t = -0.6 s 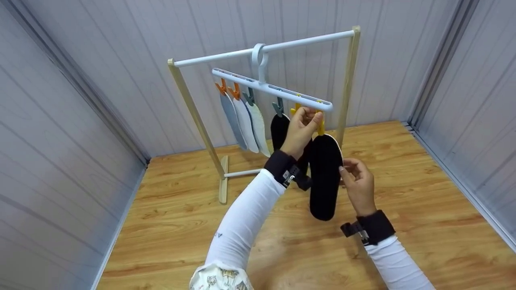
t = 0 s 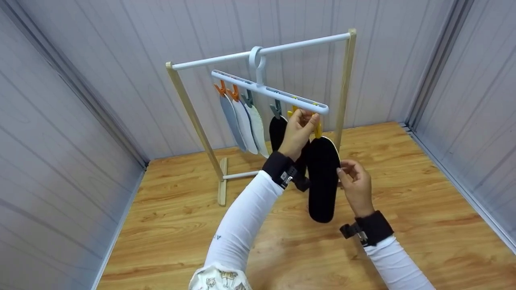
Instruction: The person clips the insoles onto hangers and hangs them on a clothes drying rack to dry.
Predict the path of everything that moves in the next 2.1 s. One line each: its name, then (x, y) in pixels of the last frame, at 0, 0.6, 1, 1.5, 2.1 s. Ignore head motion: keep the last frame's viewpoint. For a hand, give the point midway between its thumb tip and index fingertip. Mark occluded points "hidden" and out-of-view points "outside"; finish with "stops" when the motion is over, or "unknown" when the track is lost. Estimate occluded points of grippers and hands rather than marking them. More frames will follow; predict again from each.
black insole: (323, 179) (321, 177) (318, 176) (317, 172) (322, 163)

